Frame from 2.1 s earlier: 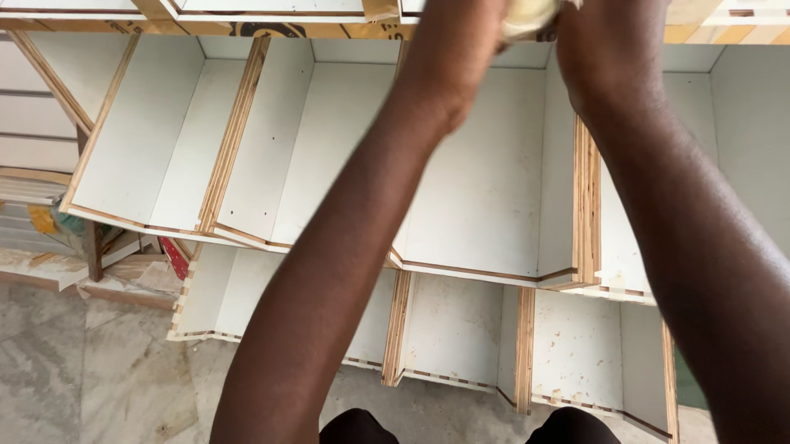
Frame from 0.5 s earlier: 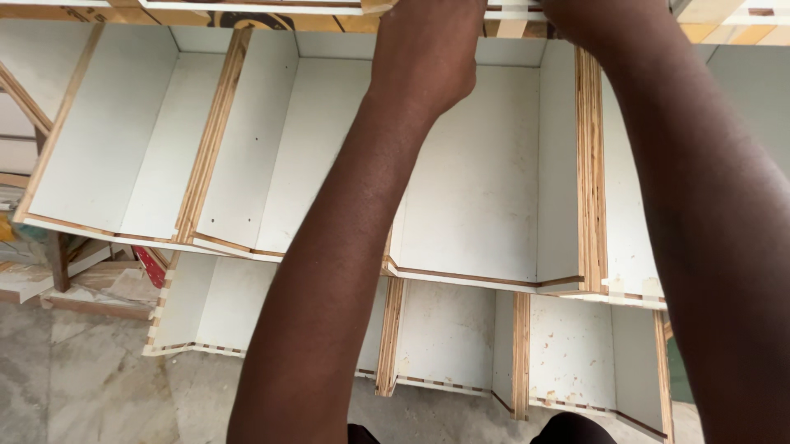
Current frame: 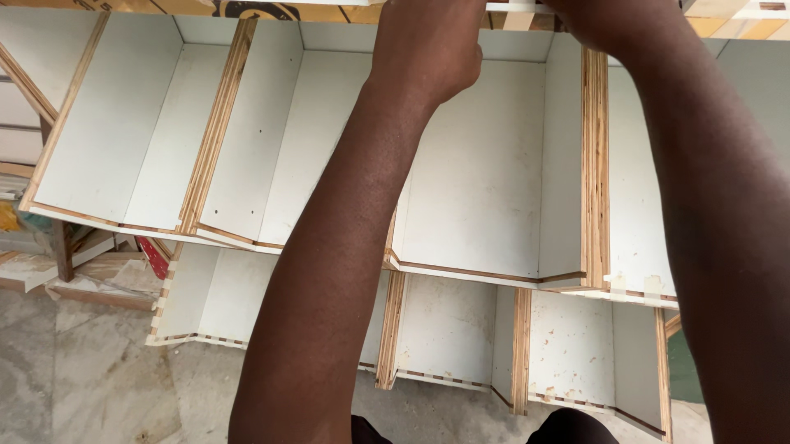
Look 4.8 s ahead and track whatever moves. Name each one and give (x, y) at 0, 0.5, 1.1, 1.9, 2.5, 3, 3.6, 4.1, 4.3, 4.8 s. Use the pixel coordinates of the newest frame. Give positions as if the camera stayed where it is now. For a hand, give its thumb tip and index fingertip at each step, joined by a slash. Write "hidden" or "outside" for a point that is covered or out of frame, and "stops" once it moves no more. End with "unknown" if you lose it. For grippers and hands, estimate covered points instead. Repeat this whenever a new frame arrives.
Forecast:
crumpled wad of masking tape: hidden hidden hidden hidden hidden hidden (434, 27) (463, 1) outside outside
short masking tape strip: hidden hidden outside outside (493, 15) (473, 55) (453, 95) hidden hidden hidden
left hand: (444, 36)/(462, 28) (442, 34)/(462, 4) (458, 39)/outside (455, 34)/outside (453, 18)/outside (451, 40)/outside (472, 30)/outside outside outside outside

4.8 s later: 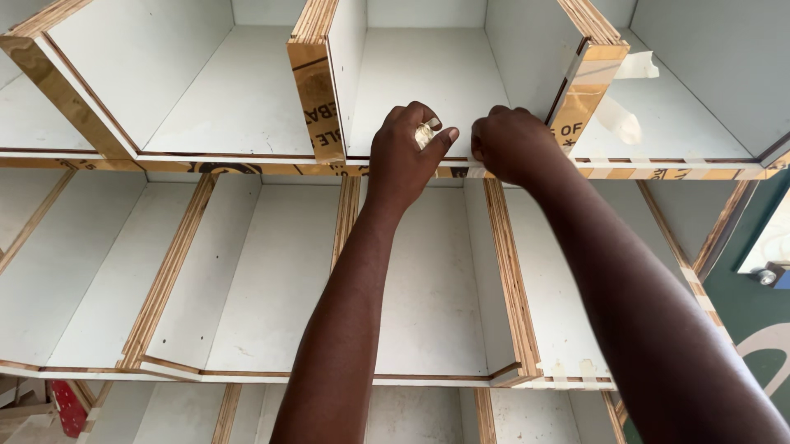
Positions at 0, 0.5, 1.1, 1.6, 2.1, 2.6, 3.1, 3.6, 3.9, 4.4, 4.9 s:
short masking tape strip: hidden hidden hidden hidden hidden (516, 168) hidden hidden hidden hidden (507, 196)
left hand: (455, 131)/(433, 126) (452, 130)/(432, 128) (452, 132)/(430, 131) (456, 130)/(432, 130) (454, 129)/(429, 128) (462, 135)/(432, 131) (468, 156)/(448, 135) (452, 122)/(440, 141) stops
right hand: (485, 144)/(488, 144) (492, 144)/(487, 144) (493, 152)/(490, 152) (474, 167)/(478, 156) (473, 161)/(480, 162) (468, 223)/(458, 190) (456, 148)/(445, 139) (503, 123)/(509, 125) (509, 140)/(521, 144) (507, 155)/(514, 155) (516, 227)/(519, 214)

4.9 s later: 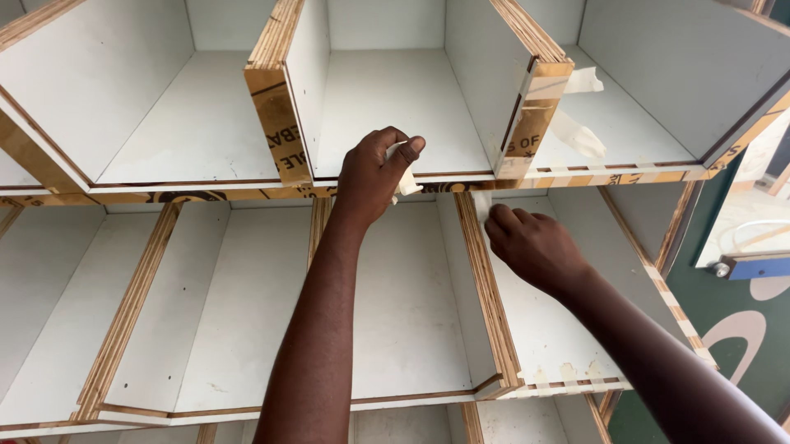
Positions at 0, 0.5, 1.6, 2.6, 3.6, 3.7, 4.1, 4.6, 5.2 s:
crumpled wad of masking tape: (402, 166) (400, 160) (406, 165) (404, 167) (405, 171) (406, 172) (406, 167) (406, 163) (524, 261)
short masking tape strip: (481, 206) (405, 267) hidden hidden hidden hidden hidden hidden hidden
left hand: (424, 139)/(410, 161) (442, 159)/(413, 160) (425, 146)/(418, 154) (425, 147)/(417, 155) (431, 150)/(419, 160) (431, 150)/(419, 160) (432, 146)/(420, 159) (436, 140)/(420, 155) (542, 231)/(533, 193)
right hand: (494, 234)/(495, 222) (425, 255)/(433, 245) (484, 137)/(495, 139) (490, 178)/(490, 172) (544, 201)/(567, 186) (544, 191)/(561, 172) (555, 149)/(555, 147) (593, 178)/(602, 179) (555, 274)/(541, 218)

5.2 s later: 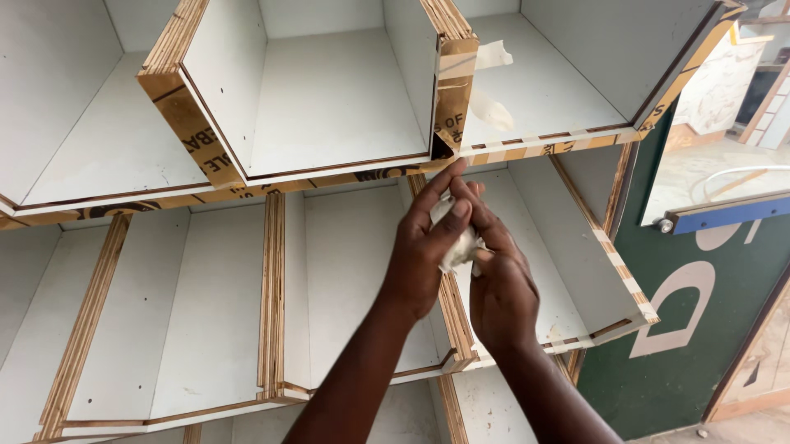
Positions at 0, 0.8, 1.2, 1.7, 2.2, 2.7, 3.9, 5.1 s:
crumpled wad of masking tape: (454, 234) (412, 77) (415, 87) (401, 98) (328, 143) (381, 209) hidden (453, 281)
torn masking tape strip: (489, 55) (482, 57) (475, 61) (430, 109) (352, 117) hidden hidden hidden
left hand: (463, 205)/(460, 165) (450, 80)/(404, 50) (442, 90)/(416, 64) (430, 95)/(414, 79) (347, 112)/(337, 129) (401, 185)/(400, 163) (418, 120)/(457, 40) (432, 261)/(461, 263)
right hand: (484, 244)/(469, 190) (484, 51)/(479, 61) (487, 61)/(481, 68) (438, 131)/(436, 101) (340, 186)/(348, 159) (406, 168)/(404, 171) (465, 65)/(474, 64) (478, 316)/(455, 299)

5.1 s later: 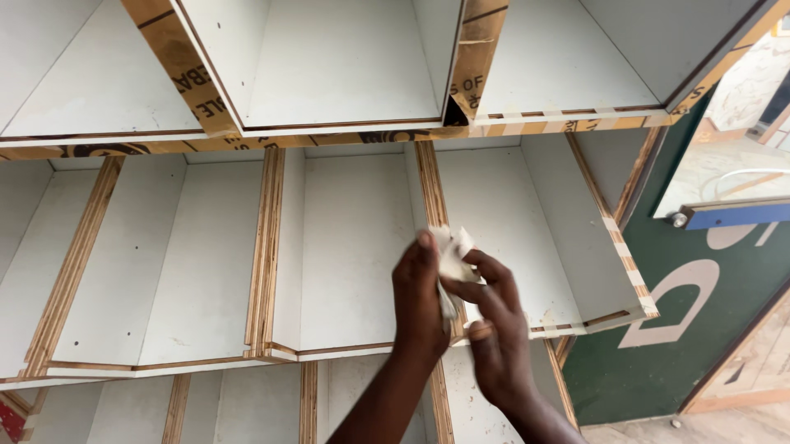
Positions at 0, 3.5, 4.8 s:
crumpled wad of masking tape: (451, 261) (551, 6) (498, 139)
left hand: (430, 238)/(461, 243) (565, 6)/outside (487, 166)/(501, 84)
right hand: (473, 303)/(451, 282) (474, 193)/(476, 190) (517, 100)/(510, 101)

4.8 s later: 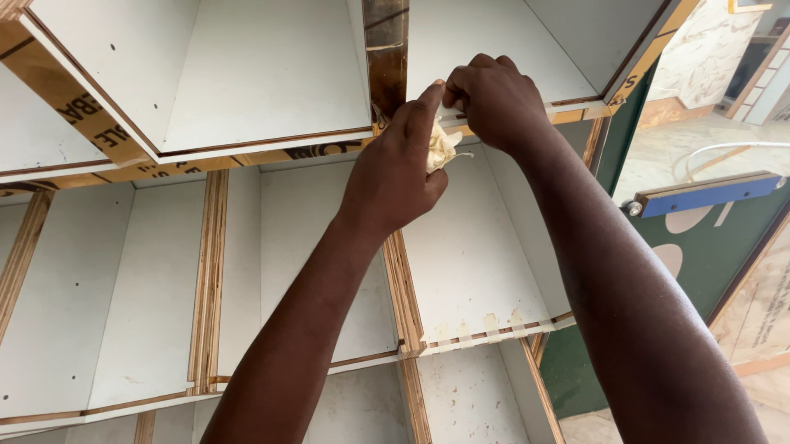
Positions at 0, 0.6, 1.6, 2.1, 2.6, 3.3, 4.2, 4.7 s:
crumpled wad of masking tape: (441, 146) (431, 149) (432, 151) (437, 149) (444, 153) (447, 99) (455, 104) (457, 106)
left hand: (435, 174)/(435, 88) (429, 174)/(435, 98) (429, 177)/(433, 95) (433, 179)/(438, 99) (443, 177)/(447, 106) (465, 123)/(445, 80) (471, 120)/(452, 75) (470, 123)/(452, 79)
right hand: (463, 99)/(458, 101) (475, 99)/(464, 104) (472, 122)/(472, 118) (462, 156)/(462, 156) (431, 222)/(435, 204) (504, 58)/(494, 54) (508, 101)/(494, 79) (493, 97)/(487, 81)

